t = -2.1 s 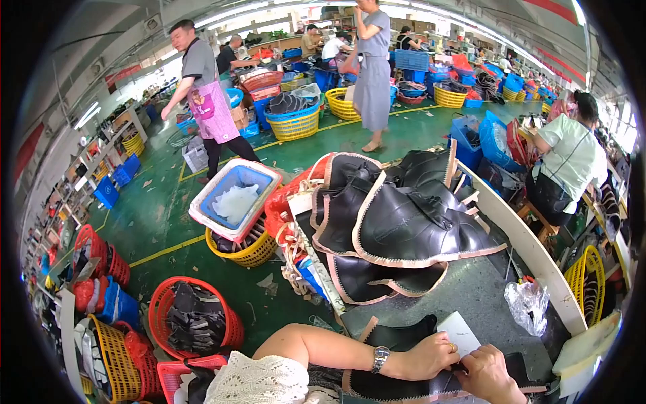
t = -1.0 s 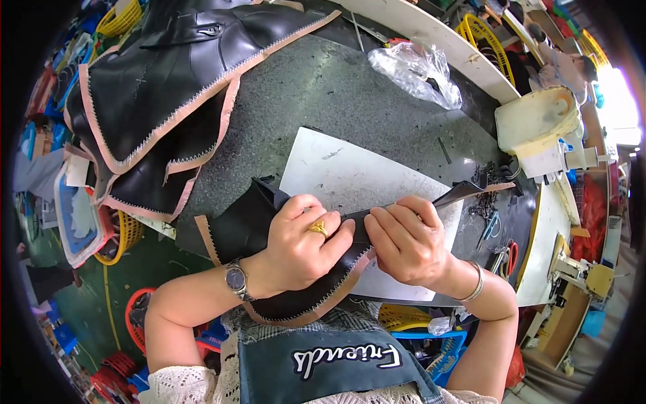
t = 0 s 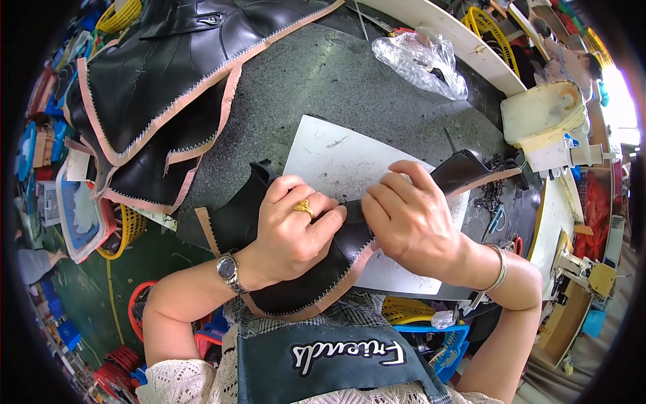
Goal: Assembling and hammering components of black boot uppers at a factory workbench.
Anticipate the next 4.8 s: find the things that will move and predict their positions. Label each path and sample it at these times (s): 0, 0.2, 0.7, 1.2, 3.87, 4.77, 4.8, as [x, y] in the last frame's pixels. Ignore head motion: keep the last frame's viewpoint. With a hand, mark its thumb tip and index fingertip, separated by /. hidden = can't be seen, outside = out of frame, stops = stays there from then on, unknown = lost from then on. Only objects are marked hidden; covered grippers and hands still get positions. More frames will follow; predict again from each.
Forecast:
black boot upper with tan trim: [341, 247] [337, 249] [332, 251] [325, 255] hidden [161, 20] [161, 20]
bunch of black boot uppers: hidden hidden hidden hidden [392, 343] [523, 382] [531, 360]
left hand: [329, 222]/[338, 212] [330, 222]/[337, 213] [323, 219]/[328, 218] [320, 207]/[322, 213] [380, 119]/[416, 113] [489, 383]/[527, 323] [511, 385]/[533, 328]
right hand: [375, 224]/[378, 212] [365, 227]/[368, 214] [356, 217]/[359, 211] [358, 216]/[363, 213] [403, 364]/[402, 369] [501, 403]/[518, 382] [513, 397]/[528, 372]

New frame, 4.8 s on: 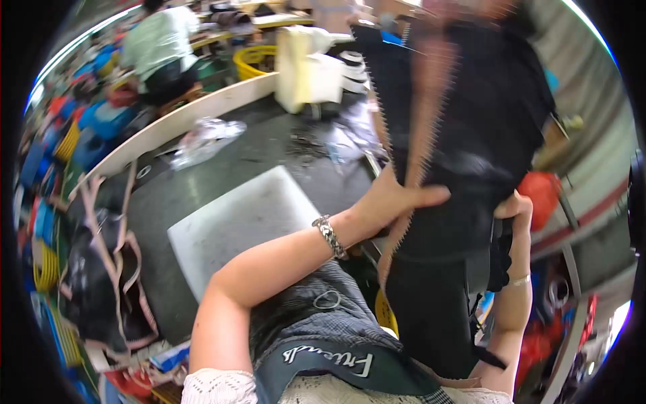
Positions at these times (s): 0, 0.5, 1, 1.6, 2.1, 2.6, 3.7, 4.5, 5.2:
bunch of black boot uppers: [454, 162] [159, 152] [199, 115] [182, 101] [202, 127] [199, 140] [204, 139] [184, 156] [184, 156]
black boot upper with tan trim: hidden hidden hidden hidden hidden hidden hidden [217, 243] [199, 250]
metal hammer: [367, 162] [367, 162] [367, 162] [367, 162] [367, 162] [367, 162] [367, 162] [340, 131] [230, 224]
small metal punch: hidden hidden hidden [185, 234] [185, 234] hidden hidden [211, 322] [202, 221]
white cutting board: [247, 227] [247, 227] [247, 227] [220, 206] [223, 224] [238, 238] stops
left hand: [448, 194]/[419, 152] [109, 105]/[98, 87] [192, 117]/[191, 102] [172, 101]/[172, 94] [195, 124]/[198, 121] [199, 121]/[203, 119] [144, 189]/[146, 159] [198, 322]/[194, 295] [199, 231]/[183, 213]
right hand: [505, 191]/[484, 167] [239, 61]/[238, 67] [312, 150]/[309, 143] [225, 208]/[227, 206] [262, 183]/[268, 180] [183, 242]/[183, 235] [363, 154]/[365, 140] [341, 150]/[339, 143] [241, 239]/[235, 228]

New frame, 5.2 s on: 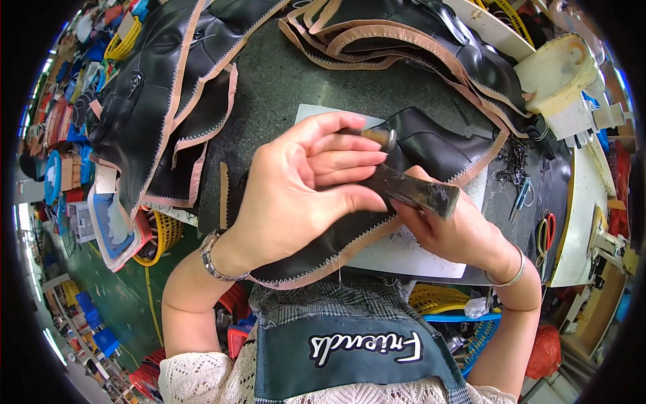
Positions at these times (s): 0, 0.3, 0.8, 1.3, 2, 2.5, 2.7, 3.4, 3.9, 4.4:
black boot upper with tan trim: [353, 207] [353, 207] [358, 194] [358, 196] [363, 195] [374, 193] [364, 196] [349, 196] stops
metal hammer: [409, 189] [426, 196] [428, 195] [430, 192] [501, 121] [565, 88] [454, 138] [416, 180] [447, 151] [510, 85]
small metal punch: [369, 136] [304, 144] [347, 134] [346, 133] [347, 130] [383, 147] [351, 132] [319, 148] [314, 142] [346, 164]
left hand: [378, 183]/[370, 127] [349, 142]/[355, 135] [364, 148]/[369, 141] [356, 147]/[357, 144] [358, 144]/[359, 145] [375, 159]/[372, 153] [358, 146]/[356, 141] [327, 161]/[328, 159] [329, 156]/[329, 156] [338, 176]/[341, 168]
right hand: [400, 211]/[407, 195] [427, 214]/[429, 196] [431, 210]/[432, 198] [430, 206]/[435, 192] [483, 149]/[493, 136] [532, 141]/[536, 116] [467, 174]/[467, 160] [430, 194]/[426, 169] [454, 187]/[454, 161] [502, 126]/[515, 114]

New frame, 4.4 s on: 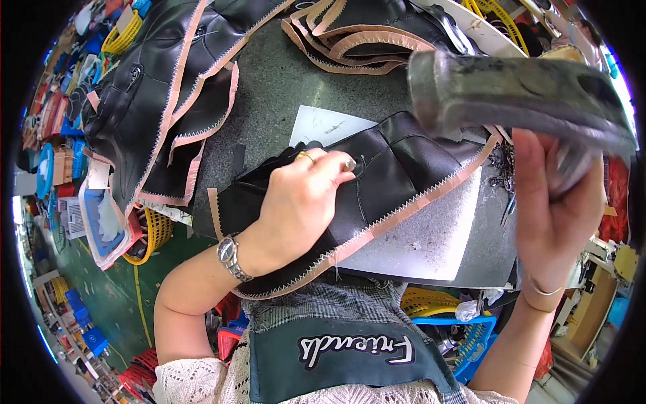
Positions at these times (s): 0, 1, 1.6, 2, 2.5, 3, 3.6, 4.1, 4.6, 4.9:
black boot upper with tan trim: [351, 197] [362, 196] outside [190, 46] stops
black boot upper with tan trim: hidden hidden hidden [411, 41] [361, 204] [374, 209] [371, 206] [377, 207] [378, 210] [368, 213]
metal hammer: [525, 103] [444, 193] [466, 52] [496, 45] [453, 251] [439, 221] [436, 218] [487, 184] [549, 134] [432, 189]
small metal punch: [348, 166] [321, 118] [339, 50] [348, 19] [252, 225] [357, 142] [361, 139] [383, 143] [398, 159] [367, 134]
left hand: [342, 177]/[346, 170] [343, 162]/[306, 107] [206, 12]/outside [337, 28]/[347, 9] [267, 272]/[256, 234] [375, 170]/[378, 161] [378, 159]/[379, 157] [380, 162]/[384, 160] [388, 167]/[394, 159] [380, 154]/[381, 153]
right hand: [509, 140]/[523, 129] [440, 209]/[450, 198] [454, 78]/[468, 72] [470, 70]/[484, 73] [441, 264]/[451, 249] [441, 231]/[445, 216] [442, 229]/[446, 215] [480, 208]/[482, 186] [514, 189]/[522, 182] [446, 214]/[446, 188]

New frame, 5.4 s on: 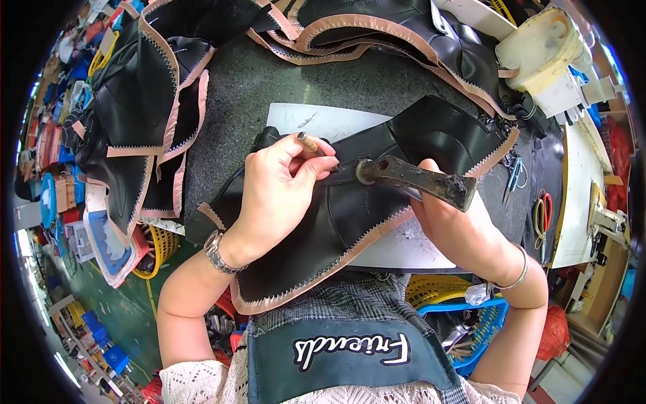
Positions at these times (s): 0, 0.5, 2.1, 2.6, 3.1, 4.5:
black boot upper with tan trim: [345, 204] [350, 210] [259, 84] [178, 90] [264, 48] [189, 119]
metal hammer: [416, 181] [446, 165] [539, 151] [529, 130] [562, 145] [408, 67]
left hand: [325, 158]/[329, 155] [337, 166]/[339, 162] unknown
right hand: [419, 195]/[425, 183] [455, 176]/[466, 159] [507, 167]/[518, 176] [505, 148]/[516, 158] [534, 153]/[542, 166] [418, 81]/[422, 68]

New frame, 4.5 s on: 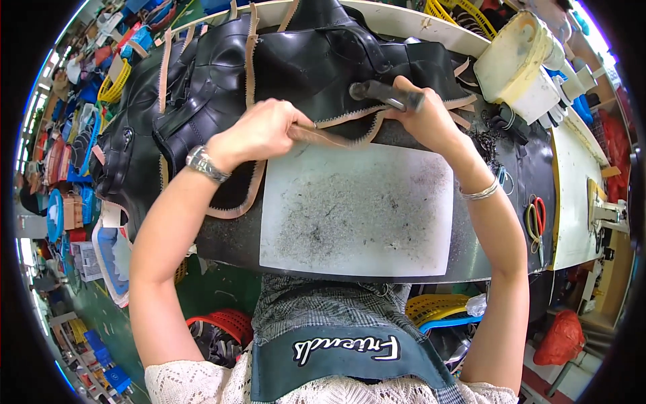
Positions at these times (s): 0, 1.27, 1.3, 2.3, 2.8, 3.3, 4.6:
black boot upper with tan trim: [323, 81] [321, 234] [321, 235] [314, 233] [321, 235] [322, 237] [326, 233]
metal hammer: [387, 96] [390, 217] [386, 219] [368, 219] [380, 225] [378, 219] [429, 136]
small metal punch: hidden [287, 218] [281, 212] [292, 206] [284, 198] [280, 201] [299, 189]
left hand: [299, 131]/[311, 118] [286, 234]/[278, 198] [287, 236]/[275, 203] [293, 234]/[292, 194] [304, 204]/[307, 198] [300, 205]/[302, 199] [312, 199]/[313, 198]
right hand: [397, 107]/[399, 96] [385, 234]/[400, 223] [381, 232]/[396, 222] [377, 225]/[380, 216] [390, 230]/[390, 216] [385, 226]/[387, 216] [414, 177]/[420, 154]

